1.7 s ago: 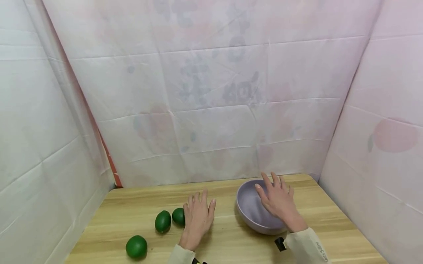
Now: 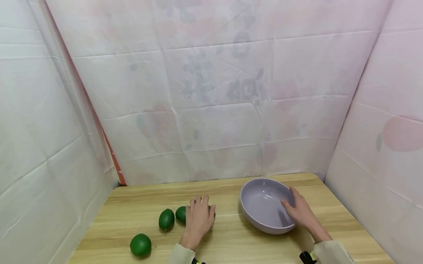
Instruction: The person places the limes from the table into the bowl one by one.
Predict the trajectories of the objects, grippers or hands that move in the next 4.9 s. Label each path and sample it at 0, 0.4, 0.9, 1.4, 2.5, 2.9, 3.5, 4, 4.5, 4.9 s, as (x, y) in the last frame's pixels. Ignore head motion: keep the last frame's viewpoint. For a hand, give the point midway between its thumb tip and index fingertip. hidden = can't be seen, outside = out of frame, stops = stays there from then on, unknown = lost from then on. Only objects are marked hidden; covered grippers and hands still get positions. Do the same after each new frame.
green lime: hidden (206, 214) (207, 214) (208, 214) (221, 206) (232, 201) (247, 201) (255, 204) (261, 209) (264, 212)
left hand: (217, 204) (219, 208) (219, 212) (221, 215) (233, 208) (244, 204) (260, 204) (269, 208) (274, 214) (277, 217)

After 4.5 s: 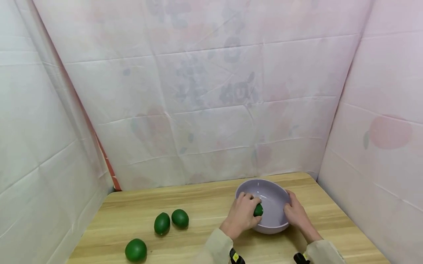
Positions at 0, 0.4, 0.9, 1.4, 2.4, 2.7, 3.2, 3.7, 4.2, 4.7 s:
left hand: (269, 213) (271, 216) (273, 217) (273, 217) (276, 218) (275, 217) (274, 210) (266, 204) (230, 198) (207, 205)

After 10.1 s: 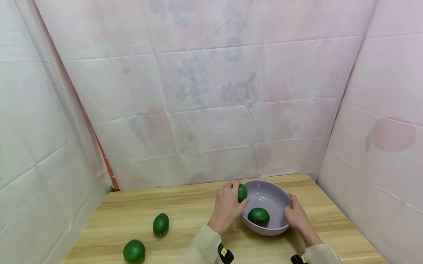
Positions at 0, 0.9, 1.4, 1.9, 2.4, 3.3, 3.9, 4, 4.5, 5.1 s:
green lime: (240, 193) (245, 194) (246, 195) (248, 197) (249, 199) (250, 201) stops
left hand: (251, 194) (257, 195) (259, 197) (260, 200) stops

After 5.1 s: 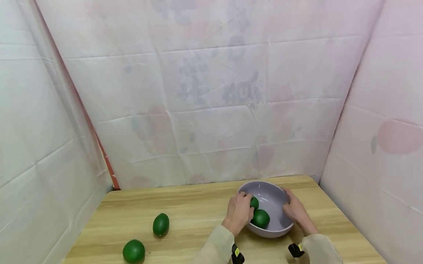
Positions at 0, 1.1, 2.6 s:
left hand: (260, 205) (260, 197) (215, 212)

